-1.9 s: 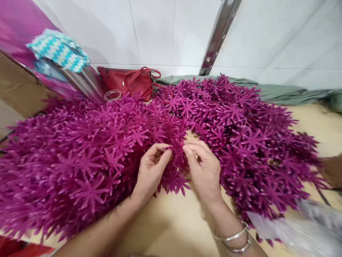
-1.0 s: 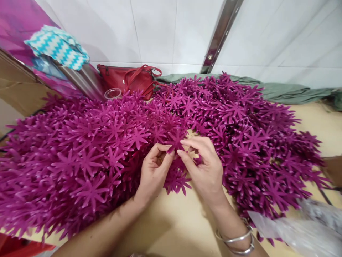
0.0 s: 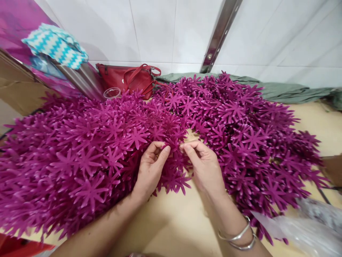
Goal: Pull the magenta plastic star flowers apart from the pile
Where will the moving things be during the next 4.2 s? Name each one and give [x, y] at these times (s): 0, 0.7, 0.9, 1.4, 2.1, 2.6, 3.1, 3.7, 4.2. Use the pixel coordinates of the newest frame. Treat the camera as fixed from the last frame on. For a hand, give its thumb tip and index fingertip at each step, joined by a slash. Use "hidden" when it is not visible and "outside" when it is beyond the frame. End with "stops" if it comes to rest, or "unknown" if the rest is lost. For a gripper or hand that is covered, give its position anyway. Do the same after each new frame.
stack of magenta star flowers: [173, 146] [173, 147] [176, 146] [176, 150] [165, 143] [179, 148] [159, 141] [162, 141] [158, 139]
left hand: [170, 147]/[167, 150] [173, 149]/[169, 149] [175, 150]/[171, 150] [176, 153]/[175, 152] [159, 146]/[157, 147] [177, 150]/[175, 143] [160, 142]/[160, 145] [163, 144]/[163, 145] [158, 141]/[159, 143]
right hand: [184, 144]/[181, 149] [171, 155]/[177, 141] [181, 146]/[178, 147] [188, 145]/[193, 148] [192, 141]/[193, 145] [180, 149]/[181, 154] [191, 142]/[192, 145] [173, 153]/[177, 144] [204, 137]/[206, 135]

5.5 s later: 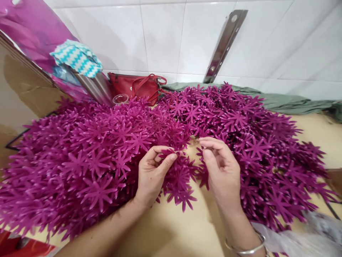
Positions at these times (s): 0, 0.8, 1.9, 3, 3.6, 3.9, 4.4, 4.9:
magenta plastic star flower: hidden [197, 146] [195, 147] [177, 151] [183, 153] [200, 146] stops
magenta plastic star flower: hidden hidden hidden hidden hidden [182, 155] [173, 143] [174, 148]
left hand: [175, 153]/[170, 151] [127, 93]/[120, 98] [191, 164]/[196, 150] [173, 148]/[168, 146] [183, 154]/[179, 156] [177, 151]/[176, 155] [164, 140]/[168, 144] [177, 149]/[173, 148]
right hand: [202, 148]/[199, 145] [194, 148]/[193, 148] [199, 147]/[198, 149] [182, 155]/[180, 155] [186, 150]/[185, 150] [201, 144]/[202, 146] [222, 137]/[202, 139] [199, 144]/[198, 142]

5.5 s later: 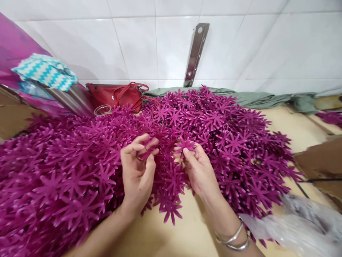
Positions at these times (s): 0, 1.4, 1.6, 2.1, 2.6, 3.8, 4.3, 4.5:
magenta plastic star flower: [185, 145] [182, 149] [187, 143] [183, 147] [183, 150] [193, 146] [181, 152] [176, 155]
magenta plastic star flower: hidden [161, 150] [157, 147] [150, 144] [158, 146] hidden hidden hidden
left hand: [153, 155]/[145, 150] [164, 151]/[162, 158] [158, 147]/[155, 154] [144, 144]/[148, 138] [154, 148]/[155, 139] [162, 150]/[162, 143] [156, 153]/[159, 145] [168, 157]/[169, 149]
right hand: [183, 147]/[183, 144] [191, 147]/[189, 151] [196, 145]/[196, 149] [183, 149]/[190, 141] [180, 151]/[182, 149] [191, 145]/[196, 146] [176, 150]/[177, 154] [170, 155]/[171, 161]

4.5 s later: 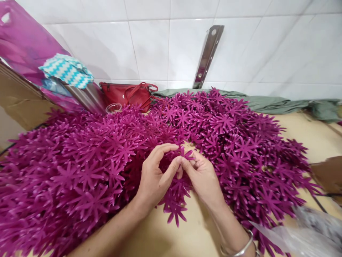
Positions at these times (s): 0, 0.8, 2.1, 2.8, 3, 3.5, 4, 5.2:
magenta plastic star flower: hidden [158, 137] [183, 153] [167, 146] [167, 145] [170, 147] [170, 148] [166, 143]
left hand: [177, 157]/[178, 149] [155, 143]/[153, 144] [179, 157]/[178, 155] [164, 150]/[163, 147] [158, 149]/[159, 146] [178, 155]/[168, 144] [178, 154]/[167, 144] [164, 145]/[162, 143]
right hand: [178, 155]/[179, 161] [185, 154]/[184, 166] [200, 147]/[203, 154] [191, 150]/[192, 153] [189, 150]/[193, 159] [178, 157]/[189, 167] [178, 158]/[188, 165] [175, 162]/[179, 170]

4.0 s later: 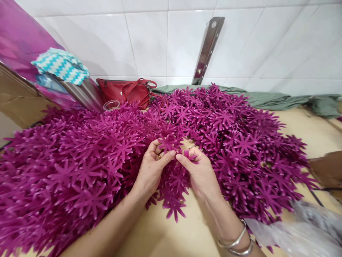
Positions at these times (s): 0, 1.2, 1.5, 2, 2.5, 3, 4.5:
magenta plastic star flower: [169, 145] [165, 139] [170, 145] [176, 150] [162, 141] [180, 148] [175, 150]
left hand: [177, 150]/[166, 141] [162, 142]/[161, 139] [169, 147]/[164, 149] [170, 147]/[171, 150] [156, 140]/[157, 143] [180, 154]/[178, 148] [173, 152]/[171, 143]
right hand: [176, 154]/[187, 161] [174, 158]/[178, 167] [179, 154]/[185, 146] [196, 143]/[199, 146] [167, 166]/[172, 161] [183, 150]/[184, 154] [192, 145]/[190, 144]

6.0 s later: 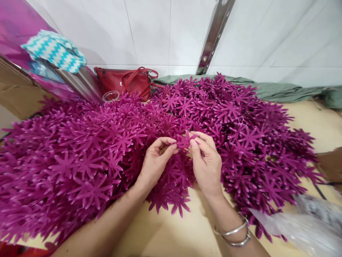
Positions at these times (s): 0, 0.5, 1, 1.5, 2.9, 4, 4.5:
magenta plastic star flower: [183, 142] [166, 136] [179, 143] hidden hidden hidden hidden
magenta plastic star flower: hidden hidden hidden [172, 135] [178, 132] [170, 136] [168, 159]
left hand: [179, 144]/[175, 142] [167, 137]/[160, 134] [176, 144]/[173, 133] [172, 140]/[166, 137] [164, 133]/[160, 128] [166, 134]/[165, 134] [165, 134]/[160, 123]
right hand: [194, 140]/[186, 135] [174, 157]/[175, 153] [181, 145]/[185, 139] [173, 136]/[176, 126] [176, 132]/[177, 137] [188, 128]/[181, 129] [173, 144]/[170, 148]

